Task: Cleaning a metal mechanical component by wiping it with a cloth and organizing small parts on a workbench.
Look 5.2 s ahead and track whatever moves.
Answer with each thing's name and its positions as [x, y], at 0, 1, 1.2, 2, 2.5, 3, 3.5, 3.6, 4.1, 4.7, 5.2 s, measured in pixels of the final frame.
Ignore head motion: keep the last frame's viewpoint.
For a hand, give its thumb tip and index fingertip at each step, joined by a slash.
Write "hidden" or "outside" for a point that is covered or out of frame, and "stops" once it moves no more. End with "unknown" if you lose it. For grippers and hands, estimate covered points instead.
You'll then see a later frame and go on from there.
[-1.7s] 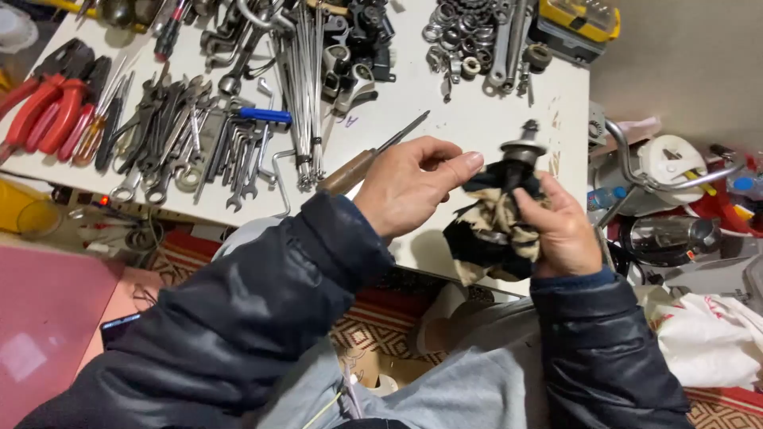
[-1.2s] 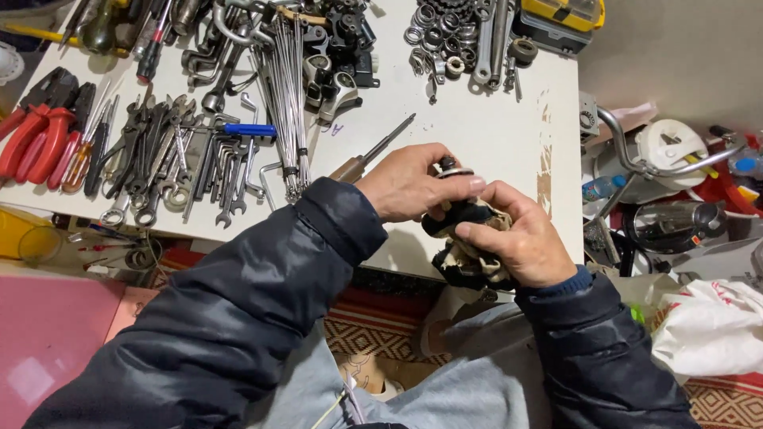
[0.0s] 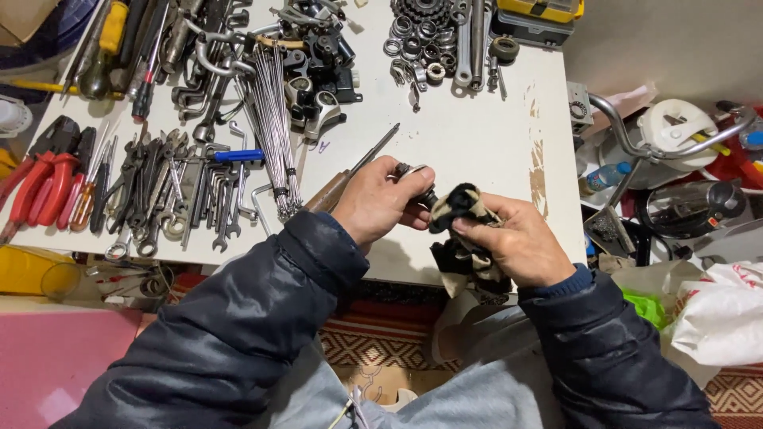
metal axle spindle with bearing cups: [423, 193] [446, 204] [436, 184] [462, 180] [462, 182] [472, 175] [473, 180] [468, 184] [473, 180] [470, 180] [429, 154]
black and beige cloth: [469, 238] [551, 174] [471, 209] [455, 213] [494, 184] [453, 176] [443, 183] [435, 190] [448, 191] [441, 194] [461, 219]
left hand: [430, 170]/[417, 184] [419, 203]/[432, 211] [422, 185]/[433, 192] [437, 186]/[447, 193] [445, 187]/[456, 187] [453, 199]/[450, 187] [445, 211]/[435, 209] [435, 213]/[427, 211] [448, 209]/[433, 211] [445, 212]/[434, 211] [420, 162]/[428, 154]
right hand: [460, 223]/[454, 222] [579, 168]/[578, 128] [472, 211]/[475, 213] [465, 198]/[452, 186] [547, 158]/[527, 143] [482, 183]/[477, 173] [470, 185]/[467, 172] [465, 191]/[464, 181] [466, 186]/[464, 178] [460, 190]/[457, 182] [464, 184]/[466, 170]

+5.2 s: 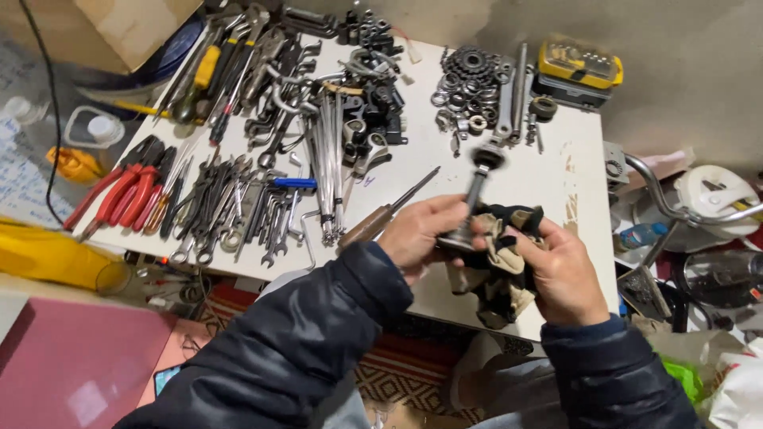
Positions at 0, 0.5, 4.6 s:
metal axle spindle with bearing cups: [473, 197] [428, 160] [428, 56]
black and beige cloth: [501, 260] [467, 269] [498, 304]
left hand: [466, 204]/[471, 196] [425, 165]/[425, 162] [429, 21]/[421, 20]
right hand: [505, 227]/[508, 214] [473, 276]/[477, 270] [453, 301]/[446, 289]

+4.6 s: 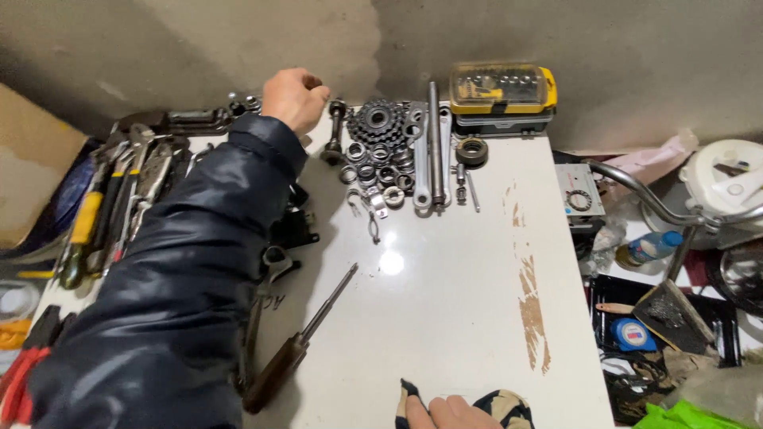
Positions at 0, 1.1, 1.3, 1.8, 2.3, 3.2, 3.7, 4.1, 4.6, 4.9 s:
black and beige cloth: [477, 411] [409, 382] [409, 380] [406, 384] [404, 386] [404, 380] [434, 329] [460, 381] [499, 331] [452, 384]
curved metal brake shoe pair: hidden [267, 158] [267, 156] [244, 158] [206, 166] [126, 139] [320, 365] [394, 404] [405, 345] [405, 372]
left hand: [321, 91]/[316, 90] [240, 156]/[224, 173] [241, 156]/[222, 169] [219, 155]/[202, 170] [182, 174]/[191, 177] [116, 149]/[100, 144] [281, 378]/[307, 318] [405, 398]/[412, 330] [368, 299]/[393, 315] [414, 328]/[426, 367]
right hand: [421, 419]/[411, 402] [412, 397]/[414, 353] [426, 403]/[414, 369] [421, 415]/[418, 382] [428, 410]/[414, 374] [429, 405]/[414, 363] [450, 379]/[433, 334] [484, 381]/[460, 341] [518, 346]/[506, 324] [455, 371]/[434, 348]

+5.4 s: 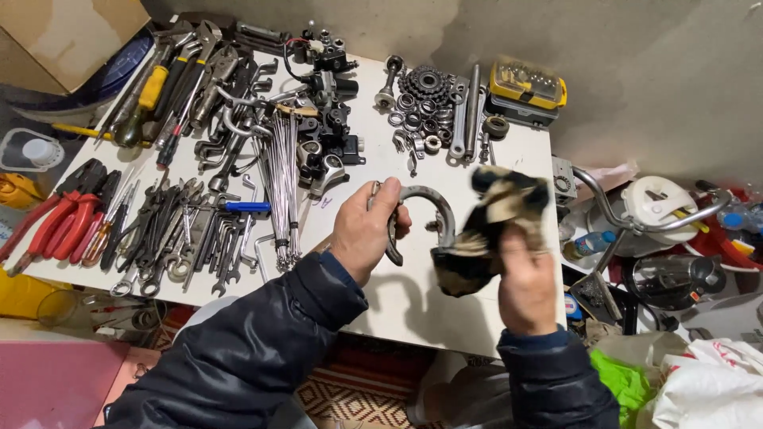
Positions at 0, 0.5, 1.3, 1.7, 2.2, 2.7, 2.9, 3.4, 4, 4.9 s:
black and beige cloth: [489, 229] [452, 226] [471, 241] [473, 237] [463, 234] [454, 232] [444, 220] [467, 248] [463, 244] [485, 254]
curved metal brake shoe pair: [417, 218] [431, 249] [447, 241] [445, 246] [443, 244] [437, 261] [430, 255] [429, 244] [429, 259] [438, 240]
left hand: [392, 181]/[402, 209] [452, 252]/[446, 234] [453, 254]/[453, 225] [438, 224]/[448, 266] [426, 217]/[440, 266] [448, 236]/[441, 268] [438, 228]/[433, 265] [423, 208]/[441, 232] [435, 214]/[445, 244] [416, 198]/[436, 226]
right hand: [504, 225]/[492, 210] [457, 229]/[443, 220] [495, 215]/[473, 216] [482, 219]/[470, 219] [474, 219]/[469, 209] [460, 211]/[447, 202] [451, 222]/[446, 197] [530, 209]/[505, 188] [456, 231]/[449, 223] [527, 219]/[505, 200]

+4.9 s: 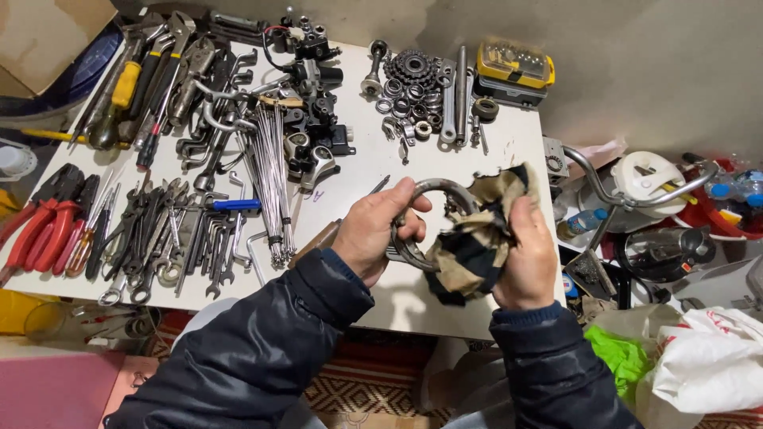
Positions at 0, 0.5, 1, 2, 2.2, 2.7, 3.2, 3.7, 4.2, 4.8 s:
black and beige cloth: [477, 236] [465, 258] [474, 234] [461, 248] [494, 224] [451, 225] [466, 224] [455, 213] [467, 234] [462, 244]
curved metal brake shoe pair: [429, 223] [432, 229] [427, 232] [424, 238] [423, 225] [425, 252] [435, 247] [423, 234] [434, 241] [435, 238]
left hand: [405, 181]/[426, 209] [418, 187]/[434, 213] [411, 190]/[427, 216] [421, 199]/[431, 226] [403, 182]/[419, 208] [426, 206]/[432, 235] [435, 211]/[447, 237] [417, 194]/[434, 221] [432, 213]/[442, 240] [431, 212]/[440, 241]
right hand: [517, 198]/[494, 181] [481, 218]/[476, 195] [487, 211]/[491, 174] [457, 223]/[451, 214] [540, 191]/[521, 173] [453, 226]/[448, 205] [466, 228]/[475, 203] [453, 213]/[450, 201] [465, 234]/[460, 223] [462, 240]/[465, 232]

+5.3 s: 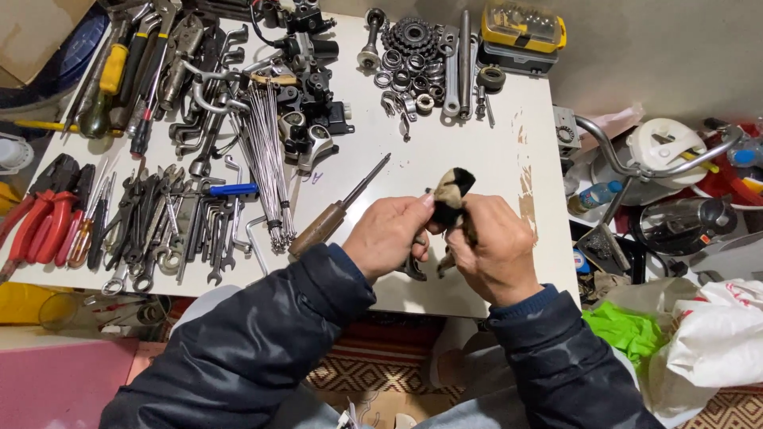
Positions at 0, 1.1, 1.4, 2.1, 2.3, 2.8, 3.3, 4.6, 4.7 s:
black and beige cloth: [451, 209] [481, 233] [499, 205] [478, 219] [459, 223] [479, 205] [430, 246] [406, 225] [410, 224]
curved metal brake shoe pair: [423, 238] [440, 224] [450, 237] [421, 194] [434, 204] [436, 203] [412, 182] [392, 180] [397, 179]
left hand: [430, 197]/[436, 233] [424, 180]/[449, 210] [436, 207]/[454, 212] [400, 168]/[412, 174] [428, 184]/[431, 184] [422, 165]/[427, 220] [375, 140]/[399, 189] [388, 149]/[395, 167] [397, 146]/[405, 148]
right hand: [459, 217]/[454, 208] [498, 200]/[484, 178] [483, 209]/[485, 193] [530, 186]/[502, 165] [452, 222]/[451, 204] [467, 191]/[476, 179] [421, 268]/[443, 228] [421, 237]/[399, 212] [425, 235]/[407, 209]

